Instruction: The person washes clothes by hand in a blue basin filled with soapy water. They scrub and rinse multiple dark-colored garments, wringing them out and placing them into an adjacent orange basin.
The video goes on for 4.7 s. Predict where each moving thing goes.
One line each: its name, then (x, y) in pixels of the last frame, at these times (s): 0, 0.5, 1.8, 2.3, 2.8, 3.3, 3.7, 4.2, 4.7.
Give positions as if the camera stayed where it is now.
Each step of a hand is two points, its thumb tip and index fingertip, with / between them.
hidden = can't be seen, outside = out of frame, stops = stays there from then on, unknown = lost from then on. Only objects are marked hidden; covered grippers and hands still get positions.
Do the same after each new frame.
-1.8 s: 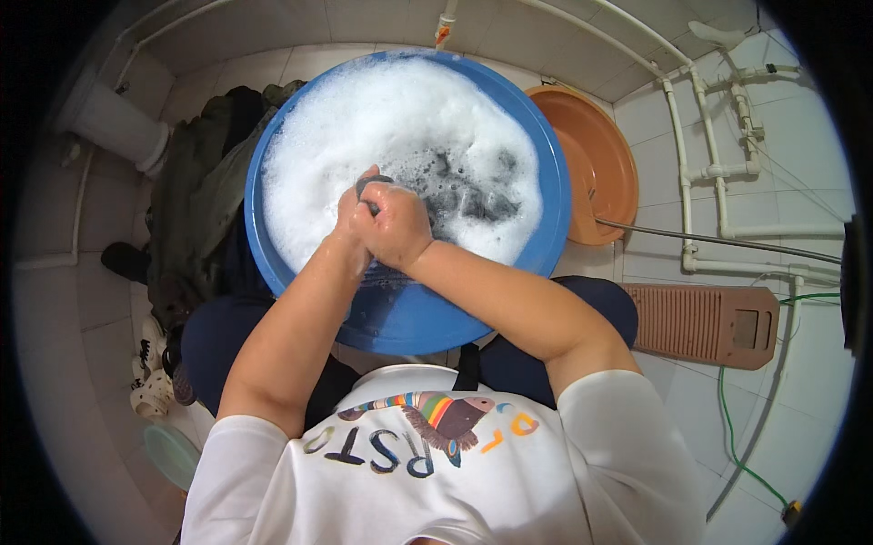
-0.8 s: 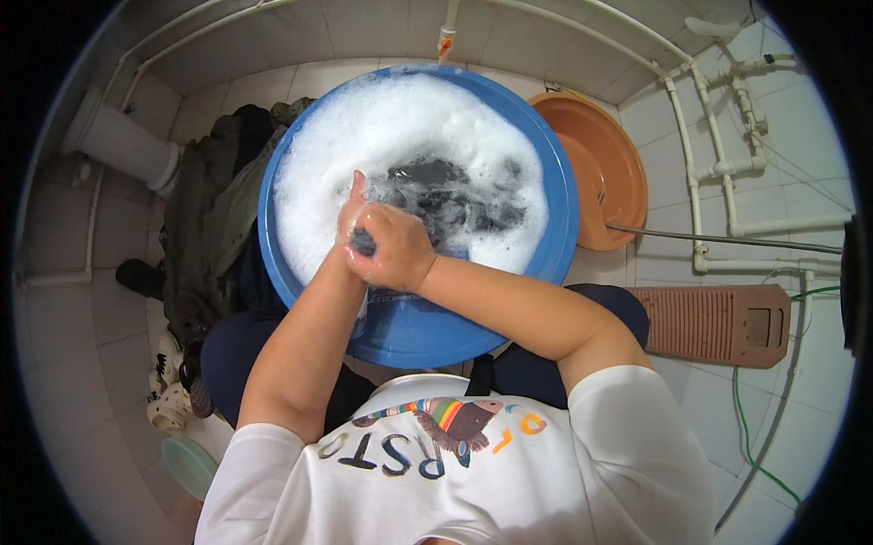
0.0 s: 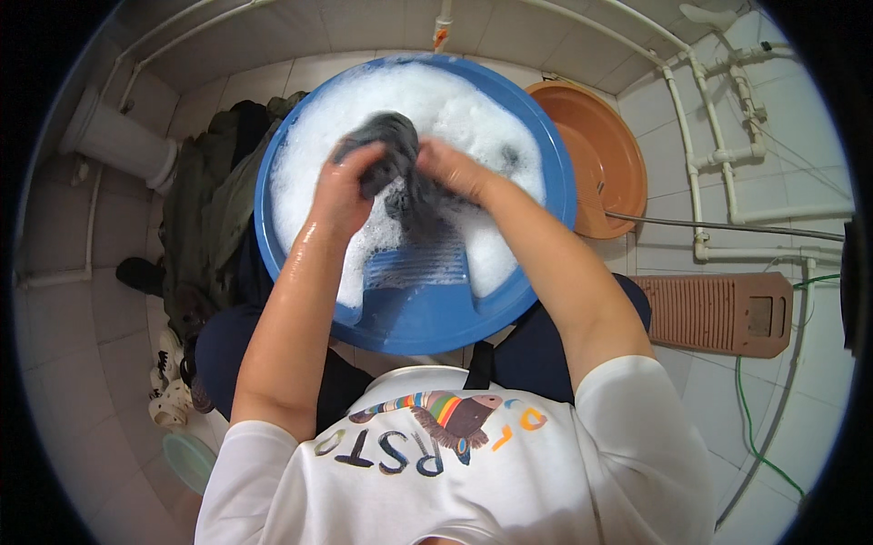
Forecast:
gray garment: (396, 161) (388, 181) (436, 207) (392, 185) (425, 191) (406, 202) (413, 199) (388, 190) (398, 192)
left hand: (374, 147)/(379, 135) (378, 189)/(353, 173) (368, 177)/(386, 181) (323, 172)/(341, 175) (378, 180)/(397, 175) (389, 172)/(400, 175) (395, 241)/(382, 190) (351, 159)/(368, 160) (362, 166)/(390, 171)
right hand: (404, 167)/(405, 160) (419, 194)/(424, 164) (372, 203)/(382, 201) (429, 189)/(434, 169) (372, 228)/(375, 220) (406, 157)/(415, 159) (430, 213)/(429, 164) (422, 214)/(435, 181) (361, 259)/(348, 231)

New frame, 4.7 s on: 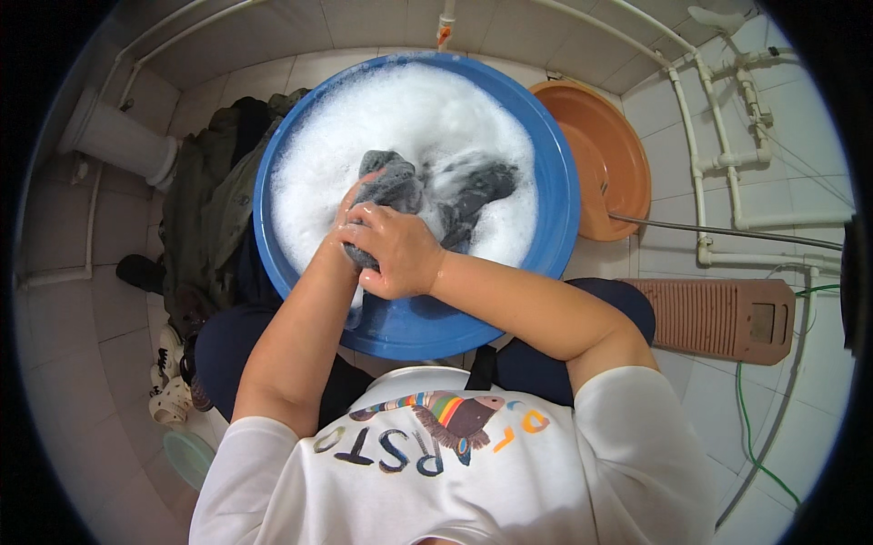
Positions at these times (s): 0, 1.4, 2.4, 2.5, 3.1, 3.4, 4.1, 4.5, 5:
gray garment: (398, 193) (403, 193) (402, 209) (411, 197) (386, 206) (403, 207) (399, 182) (397, 198) (411, 222)
left hand: (362, 166)/(391, 172) (364, 160)/(391, 159) (400, 226)/(385, 184) (406, 232)/(396, 201) (369, 162)/(395, 169) (375, 195)/(392, 197) (379, 178)/(374, 173) (368, 161)/(388, 159) (398, 188)/(419, 186)
right hand: (361, 262)/(347, 235) (347, 255)/(348, 223) (419, 211)/(410, 189) (423, 193)/(409, 174) (396, 195)/(383, 168) (376, 207)/(387, 202) (430, 169)/(452, 139) (415, 174)/(409, 159) (406, 186)/(414, 179)

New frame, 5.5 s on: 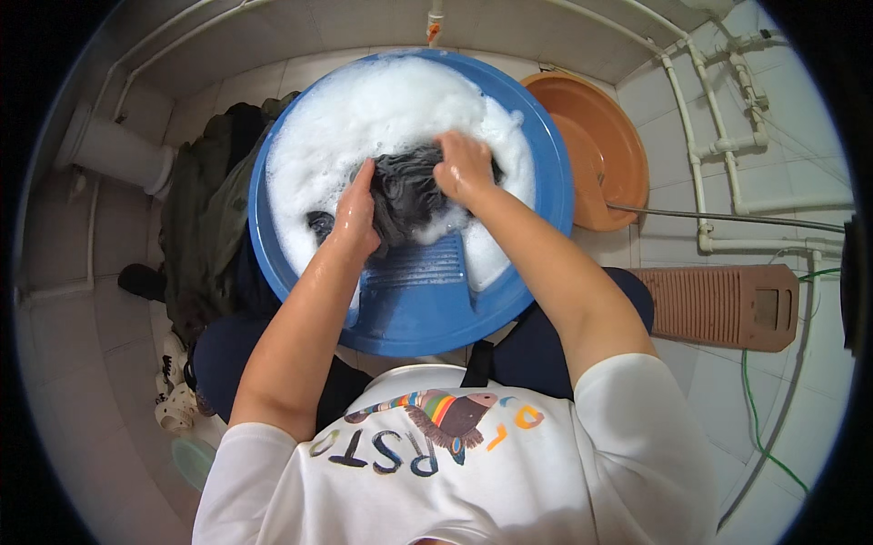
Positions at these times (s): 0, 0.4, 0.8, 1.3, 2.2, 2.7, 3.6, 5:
gray garment: (406, 191) (391, 193) (406, 224) (408, 200) (416, 223) (405, 203) (407, 205) (402, 187)
left hand: (369, 162)/(389, 171) (363, 168)/(378, 167) (378, 183)/(399, 181) (356, 159)/(395, 170) (366, 196)/(392, 201) (366, 156)/(404, 172) (371, 177)/(393, 175) (336, 161)/(357, 165)
right hand: (436, 167)/(440, 142) (422, 174)/(423, 155) (385, 194)/(386, 188) (429, 149)/(446, 134) (367, 209)/(376, 207) (428, 155)/(437, 147) (368, 237)/(362, 217) (352, 222)/(352, 191)

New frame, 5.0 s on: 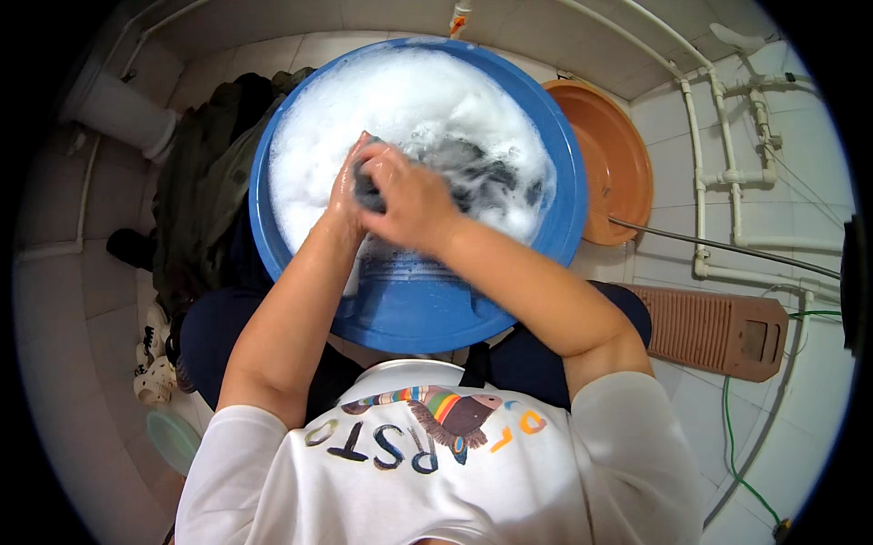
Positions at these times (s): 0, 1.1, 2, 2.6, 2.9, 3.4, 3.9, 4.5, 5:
gray garment: (423, 177) (420, 179) (427, 115) (444, 179) (432, 173) (405, 184) (437, 179) (420, 193) (448, 194)
left hand: (357, 141)/(378, 148) (389, 202)/(386, 168) (396, 144)/(391, 133) (428, 168)/(426, 138) (391, 151)/(417, 142) (369, 143)/(397, 132) (415, 162)/(415, 134) (394, 160)/(421, 160) (411, 167)/(423, 168)
right hand: (366, 206)/(370, 174) (425, 189)/(444, 153) (499, 72)/(474, 52) (492, 118)/(426, 136) (482, 124)/(437, 128) (447, 140)/(402, 149) (480, 117)/(425, 132) (440, 153)/(429, 147) (477, 149)/(461, 154)

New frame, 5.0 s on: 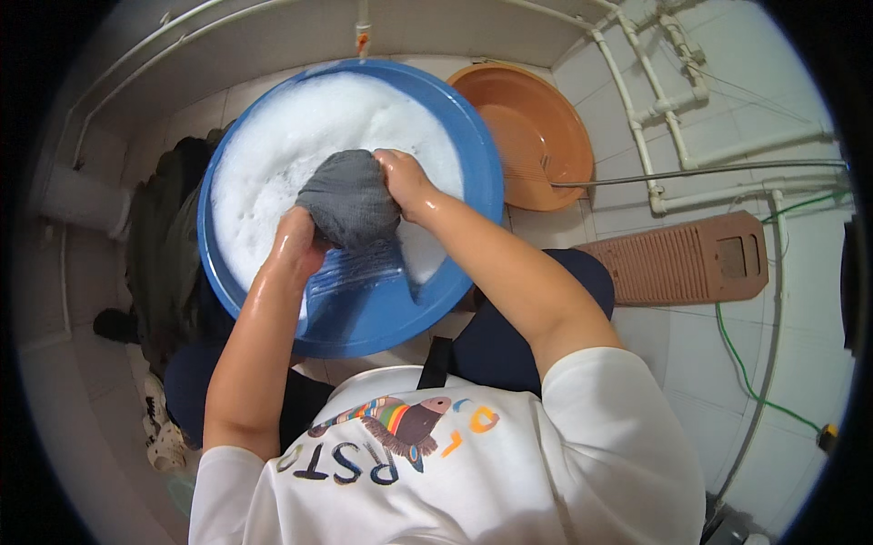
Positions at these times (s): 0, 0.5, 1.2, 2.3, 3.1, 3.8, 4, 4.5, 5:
gray garment: (351, 200) (536, 116) (500, 107) stops
dark navy garment: hidden hidden (181, 312) (238, 282) (64, 389) (283, 184) (328, 189) (348, 165) (368, 169)
left hand: (320, 187)/(336, 186) (343, 202)/(332, 184) (230, 180)/(228, 170) (209, 316)/(205, 311) unknown
right hand: (376, 152)/(364, 162) (572, 128)/(553, 119) (353, 165)/(349, 160) (296, 214)/(299, 212) (205, 267)/(184, 221) (463, 43)/(454, 24) (455, 98)/(455, 75) (375, 205)/(370, 162) (399, 183)/(402, 176)

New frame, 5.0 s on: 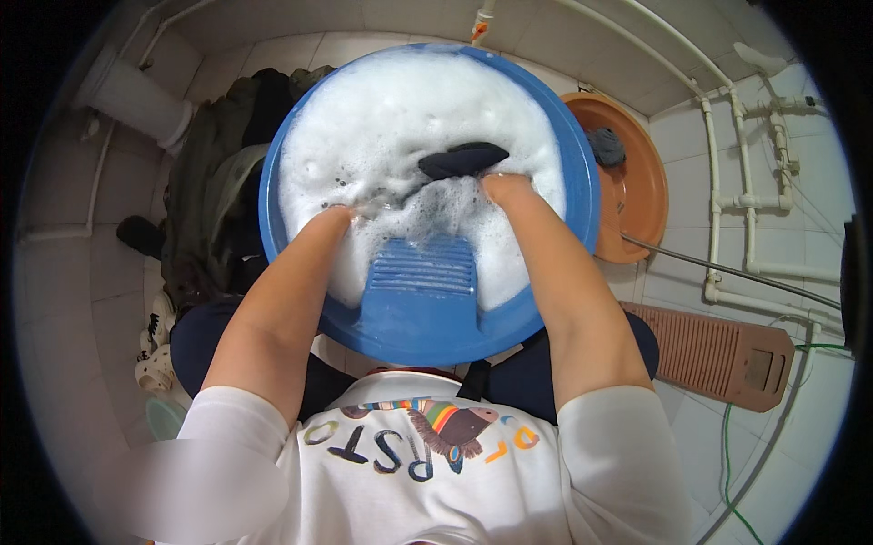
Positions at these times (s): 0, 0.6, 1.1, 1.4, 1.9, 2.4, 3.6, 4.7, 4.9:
dark navy garment: (457, 163) (441, 180) (444, 191) (447, 197) (434, 169) (415, 198) (431, 186) (414, 180) (399, 196)
left hand: (379, 199)/(375, 192) (363, 196)/(363, 187) (382, 232)/(359, 212) (415, 232)/(404, 179) (397, 168)/(375, 145) (375, 148)/(408, 162) (387, 197)/(356, 183) (341, 128)/(375, 130) (371, 174)/(391, 174)
right hand: (487, 191)/(490, 184) (471, 183)/(480, 166) (532, 172)/(530, 145) (498, 209)/(496, 188) (488, 162)/(515, 153) (387, 222)/(399, 202) (505, 201)/(504, 190) (433, 169)/(433, 138) (358, 263)/(354, 222)

